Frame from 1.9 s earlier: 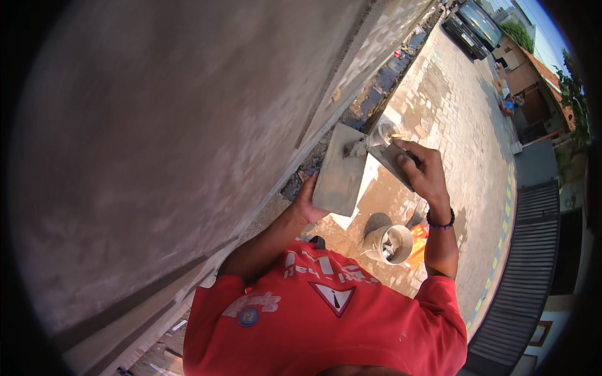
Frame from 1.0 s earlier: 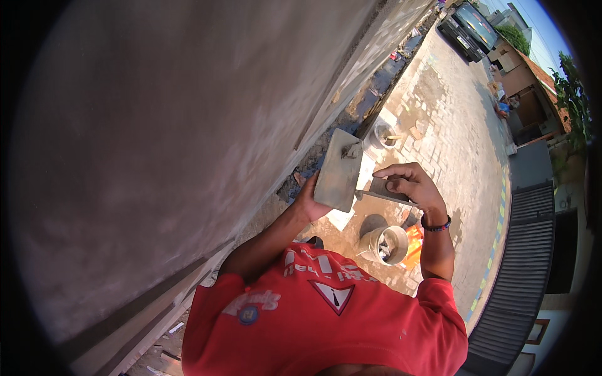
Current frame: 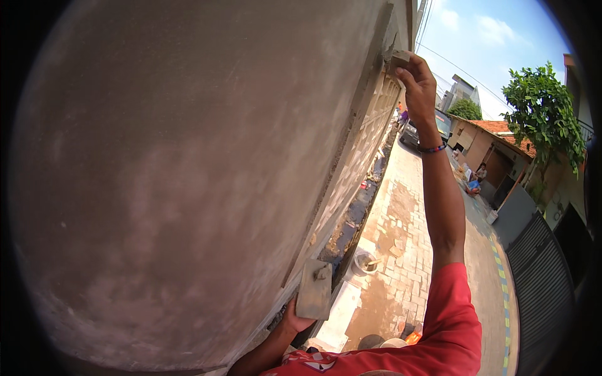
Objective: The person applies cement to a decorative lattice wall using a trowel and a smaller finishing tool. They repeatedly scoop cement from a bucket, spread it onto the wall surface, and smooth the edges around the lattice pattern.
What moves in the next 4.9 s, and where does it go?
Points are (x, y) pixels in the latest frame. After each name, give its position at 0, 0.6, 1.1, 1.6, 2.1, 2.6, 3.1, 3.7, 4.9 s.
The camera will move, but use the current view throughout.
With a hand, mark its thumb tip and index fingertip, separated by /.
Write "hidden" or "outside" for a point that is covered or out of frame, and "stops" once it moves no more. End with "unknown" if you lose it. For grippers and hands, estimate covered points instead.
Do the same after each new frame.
small metal finishing trowel: (396, 64) (401, 103) (375, 81) (365, 131) (366, 100) (394, 45) (366, 119) (371, 81) (371, 99)
right hand: (398, 69)/(401, 54) (403, 107)/(416, 91) (378, 74)/(388, 62) (372, 125)/(379, 107) (372, 94)/(379, 92) (394, 31)/(401, 21) (370, 101)/(379, 96) (373, 67)/(381, 61) (375, 104)/(373, 86)

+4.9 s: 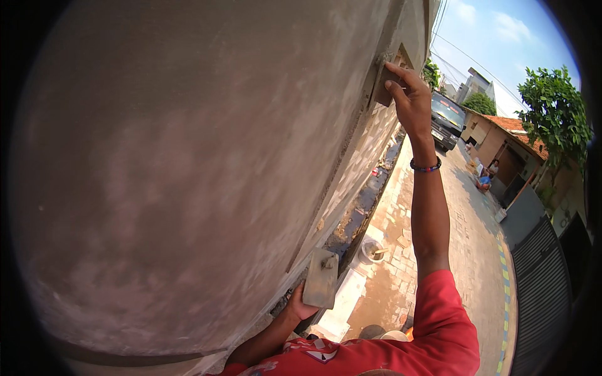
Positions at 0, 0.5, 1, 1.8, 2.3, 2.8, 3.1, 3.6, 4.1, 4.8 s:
small metal finishing trowel: (386, 81) (395, 97) (367, 109) (358, 141) (399, 76) (407, 85) (401, 50) (403, 86) (377, 90) (404, 32)
right hand: (390, 86)/(388, 68) (402, 97)/(407, 75) (374, 103)/(375, 86) (368, 125)/(372, 114) (404, 74)/(397, 61) (416, 80)/(410, 63) (410, 51)/(408, 34) (413, 81)/(417, 65) (382, 75)/(390, 79) (409, 11)/(411, 14)

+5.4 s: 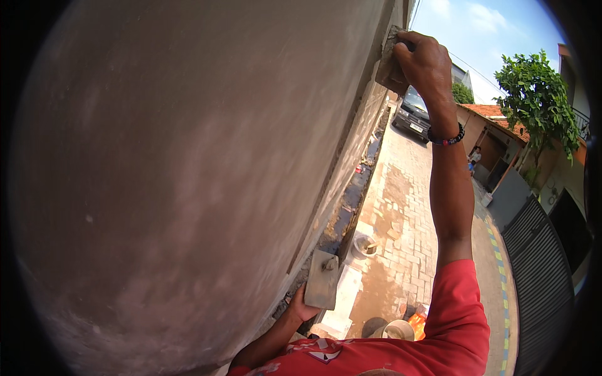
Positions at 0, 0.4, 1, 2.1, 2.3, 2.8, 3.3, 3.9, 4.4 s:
large rectangular plastering trowel: (323, 280) (322, 281) (325, 282) (315, 279) (316, 277) (318, 279) (317, 281) (320, 283) (316, 294)
small metal finishing trowel: (393, 61) (399, 23) (389, 108) (384, 40) (390, 52) (399, 28) (380, 15) (393, 34) (385, 57)
left hand: (308, 281)/(324, 277) (309, 281)/(323, 278) (311, 284)/(327, 281) (302, 281)/(319, 275) (303, 280)/(320, 275) (306, 280)/(321, 276) (307, 279)/(322, 275) (305, 285)/(321, 281) (304, 293)/(320, 288)
right hand: (400, 45)/(402, 37) outside (399, 104)/(397, 92) (391, 34)/(390, 22) (398, 42)/(400, 33) (402, 18)/(402, 9) (402, 7)/outside (398, 28)/(393, 19) (405, 43)/(397, 32)

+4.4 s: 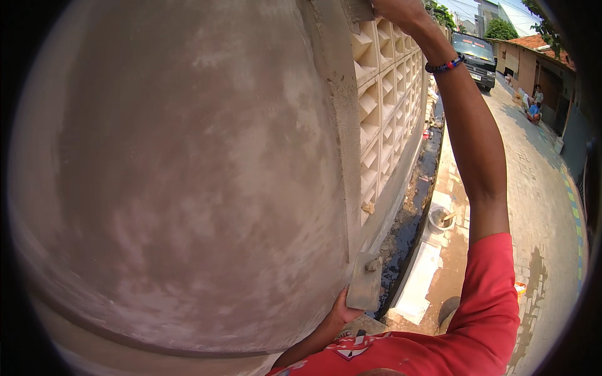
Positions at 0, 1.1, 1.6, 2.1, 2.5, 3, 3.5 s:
large rectangular plastering trowel: (365, 282) (357, 281) (356, 276) (358, 278) (358, 276) (358, 272) (359, 269)
small metal finishing trowel: (359, 8) (363, 88) outside (378, 44) (376, 103) (364, 83) outside
right hand: outside (369, 72)/(360, 64) outside (378, 37)/(366, 31) (380, 88)/(371, 82) (372, 70)/(362, 63) outside

